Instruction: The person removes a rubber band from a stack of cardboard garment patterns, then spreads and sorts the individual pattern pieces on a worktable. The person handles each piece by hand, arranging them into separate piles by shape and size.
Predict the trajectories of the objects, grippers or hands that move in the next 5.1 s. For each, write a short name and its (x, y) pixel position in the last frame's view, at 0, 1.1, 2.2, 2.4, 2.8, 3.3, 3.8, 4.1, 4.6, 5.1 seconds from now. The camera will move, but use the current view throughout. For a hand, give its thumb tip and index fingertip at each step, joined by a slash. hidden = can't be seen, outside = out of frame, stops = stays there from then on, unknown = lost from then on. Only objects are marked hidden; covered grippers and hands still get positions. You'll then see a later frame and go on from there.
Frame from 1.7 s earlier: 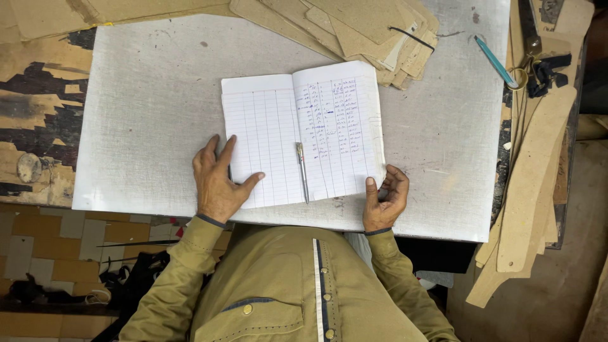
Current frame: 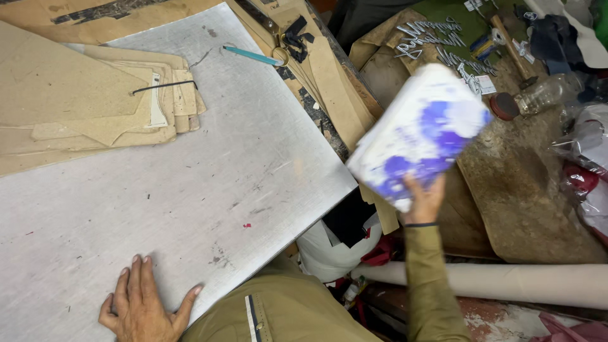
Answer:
teal utility knife: (253, 55) (253, 55) (253, 55) (253, 55) (253, 55) (241, 47) (241, 59) (240, 130) (164, 242) (166, 243)
black elastic cord: (166, 85) (166, 85) (157, 194) (153, 197) (144, 210) (116, 217) (119, 211) (127, 224) (130, 227) (134, 229)
stack of cardboard patterns: (81, 95) (81, 95) (66, 142) (67, 143) (57, 148) (61, 143) (54, 138) (62, 154) (66, 157) (66, 157)
left hand: (193, 290)/(143, 262) (191, 279)/(143, 253) (153, 235)/(162, 224) (146, 237)/(145, 223) (137, 246)/(107, 229) (109, 250)/(64, 242) (129, 249)/(122, 241) (127, 275)/(124, 270) (128, 281)/(125, 278) (126, 279)/(126, 275)
right hand: (406, 175)/(430, 155) (417, 134)/(440, 117) (178, 214)/(176, 219) (178, 219)/(175, 226) (171, 234)/(160, 234) (225, 48)/(228, 13) (235, 61)/(234, 58) (219, 151)/(218, 151) (167, 250)/(140, 254) (182, 246)/(149, 252)

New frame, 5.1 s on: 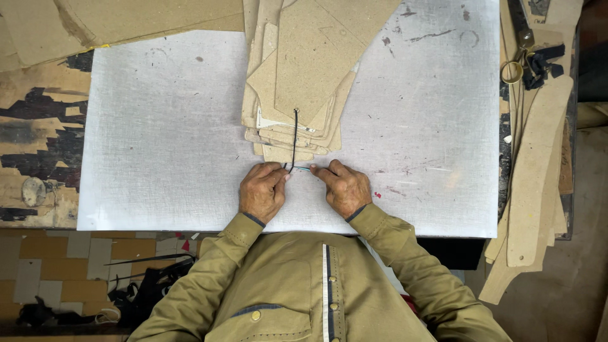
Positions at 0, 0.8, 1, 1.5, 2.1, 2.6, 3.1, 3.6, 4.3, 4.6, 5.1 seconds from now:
teal utility knife: (310, 169) (399, 134) stops
black elastic cord: (295, 143) (314, 109) (315, 111) (310, 96) (338, 132) (342, 126) (296, 154) (343, 194) (410, 190) stops
stack of cardboard patterns: (304, 68) (304, 68) (304, 68) (311, 53) (329, 59) (336, 70) (252, 108) (258, 109) (234, 139) (180, 157) (201, 154)
large rectangular cardboard pattern: hidden hidden hidden hidden hidden hidden (315, 32) (315, 32) (315, 32) (309, 59) (319, 51)
long curved cardboard pattern: hidden hidden hidden hidden hidden hidden (283, 15) (283, 15) (283, 15) (274, 76) (317, 67)
worn rounded-rectangle cardboard pattern: hidden hidden hidden hidden hidden hidden (271, 118) (273, 117) (252, 150) (208, 160) (229, 153)
left hand: (286, 175)/(287, 172) (305, 136)/(311, 112) (307, 127)/(314, 104) (299, 95)/(302, 96) (340, 136)/(345, 135) (337, 158)/(320, 113) (252, 160)/(263, 153) (255, 168)/(265, 158) (226, 210)/(231, 178) (192, 219)/(193, 191) (223, 205)/(222, 184)
right hand: (333, 181)/(312, 168) (360, 172)/(373, 150) (350, 181)/(361, 161) (352, 178)/(361, 161) (326, 171)/(352, 158) (344, 153)/(388, 142) (294, 177)/(295, 146) (435, 193)/(421, 195) (338, 150)/(364, 125) (308, 137)/(334, 120) (360, 147)/(358, 121)

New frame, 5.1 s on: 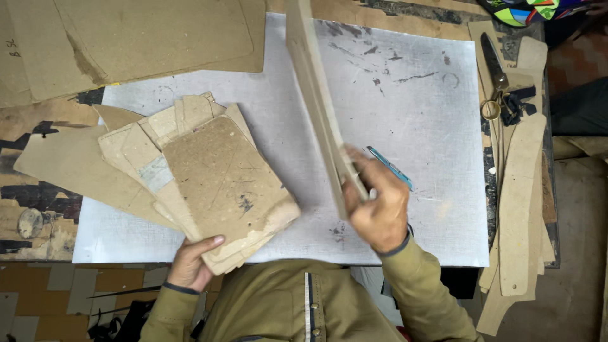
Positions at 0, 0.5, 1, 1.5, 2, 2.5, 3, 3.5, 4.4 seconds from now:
stack of cardboard patterns: (199, 185) (206, 184) (205, 172) (205, 173) (206, 172) (207, 173) (207, 172) (204, 171) (218, 172)
large rectangular cardboard pattern: (318, 105) (369, 79) (421, 37) (421, 32) (421, 32) (421, 32) (421, 32) (416, 38) (416, 39)
long curved cardboard pattern: (313, 109) (305, 165) (305, 165) (300, 155) (334, 138) (371, 49) (366, 52) (369, 64) (369, 64)
worn rounded-rectangle cardboard pattern: (228, 185) (235, 185) (234, 181) (233, 181) (233, 184) (233, 183) (234, 180) (231, 180) (246, 182)
left hand: (221, 237)/(220, 215) (229, 231)/(227, 214) (223, 233)/(220, 217) (221, 234)/(210, 217) (223, 229)/(218, 208) (219, 233)/(211, 217) (219, 235)/(210, 219) (218, 235)/(208, 220) (201, 218)/(150, 219)
right hand: (355, 183)/(353, 160) (450, 134)/(451, 128) (415, 119)/(426, 97) (319, 215)/(345, 176) (345, 197)/(382, 168) (373, 101)/(419, 72) (361, 107)/(405, 79) (449, 102)/(482, 91) (433, 98)/(488, 79)

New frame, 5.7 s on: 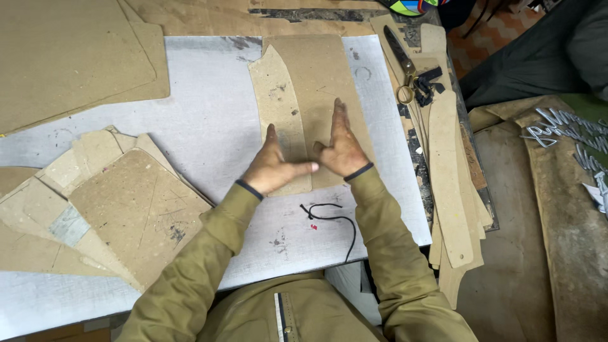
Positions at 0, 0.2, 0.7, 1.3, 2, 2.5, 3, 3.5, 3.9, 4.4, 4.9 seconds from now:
stack of cardboard patterns: (109, 209) (109, 209) (106, 212) (115, 210) (92, 214) stops
long curved cardboard pattern: (281, 116) (276, 120) (276, 120) (262, 124) (235, 109) stops
worn rounded-rectangle cardboard pattern: (143, 214) (143, 214) (140, 219) (154, 218) (208, 171) (213, 168) (367, 87) (294, 153) (259, 197) (231, 195) (231, 195)
oval cardboard pattern: hidden hidden hidden hidden hidden hidden (208, 187) (203, 182) (170, 164) (240, 177) (75, 230)
left hand: (318, 167)/(268, 125) (273, 198)/(224, 143) (181, 273)/(108, 259) (180, 261)/(103, 240) (195, 213)/(167, 178) (193, 200)/(169, 169) (193, 217)/(159, 188) (196, 175)/(165, 142) (189, 202)/(183, 208) (200, 219)/(210, 211) (24, 278)/(9, 262)
right hand: (312, 149)/(333, 102) (296, 172)/(298, 132) (212, 246)/(219, 211) (262, 200)/(272, 168) (262, 209)/(269, 180) (261, 207)/(268, 179) (367, 160)/(388, 142) (330, 199)/(339, 179) (294, 219)/(298, 195) (287, 192)/(288, 164) (215, 205)/(219, 180)

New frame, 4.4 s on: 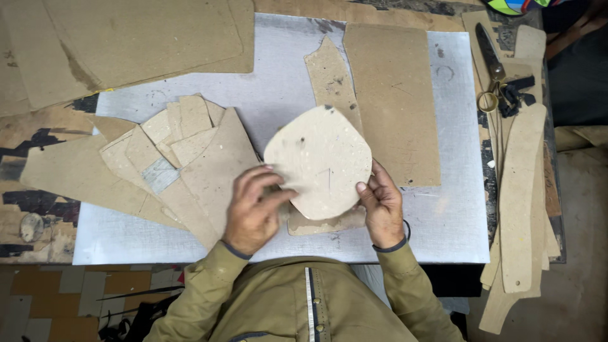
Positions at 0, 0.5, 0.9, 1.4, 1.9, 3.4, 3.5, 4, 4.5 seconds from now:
oval cardboard pattern: (318, 162) (175, 185) (15, 215) (10, 218) outside stops
pointed cardboard pattern with dark red stain: (220, 171) (220, 171) (195, 184) (267, 158) (151, 198) hidden (34, 211) (66, 205) (66, 207)
U-shaped cardboard pattern with tape: hidden hidden (163, 198) (163, 198) hidden (129, 171) (143, 179) (312, 158) (333, 170)
small slant-topped cardboard pattern: hidden hidden hidden hidden hidden (342, 168) (325, 130) stops
small pale rectangular cardboard pattern: hidden hidden hidden hidden hidden (371, 146) (375, 127) stops
left hand: (278, 196)/(291, 190) (127, 219)/(117, 203) (4, 255)/outside (12, 250)/outside (145, 224)/(122, 201) (91, 203)/(58, 183) (107, 198)/(76, 177) (57, 205)/outside (68, 204)/(38, 218)
right hand: (359, 185)/(364, 157) (289, 185)/(295, 161) (213, 245)/(236, 177) (313, 184)/(305, 160) (219, 222)/(244, 172) (375, 175)/(392, 156) (359, 176)/(374, 152) (354, 181)/(360, 153) (338, 213)/(326, 195)

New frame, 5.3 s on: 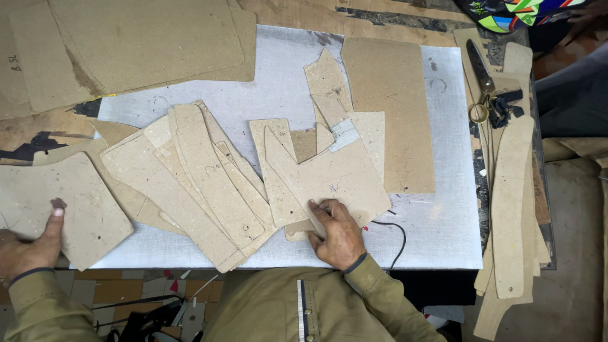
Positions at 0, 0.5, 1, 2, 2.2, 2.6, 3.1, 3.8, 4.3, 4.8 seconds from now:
oval cardboard pattern: (11, 204) (11, 221) (2, 187) (308, 145) (312, 144) (305, 134) (315, 119) (306, 131) stops
U-shaped cardboard pattern with tape: (334, 176) (344, 168) stops
left hand: (68, 202)/outside (21, 204)/(13, 204) (3, 197)/outside (280, 156)/(281, 138) (277, 148)/(271, 130) (273, 140)/(264, 123) (286, 131)/(259, 105) (277, 144)/(266, 123) (275, 143)/(265, 125) (279, 137)/(271, 125)
right hand: (314, 237)/(313, 204) (323, 220)/(320, 199) (347, 215)/(338, 189) (321, 180)/(322, 181) (314, 182)/(315, 184) (318, 175)/(330, 151) (336, 152)/(340, 139) (322, 165)/(333, 141) (322, 166)/(328, 145) (323, 164)/(327, 145)

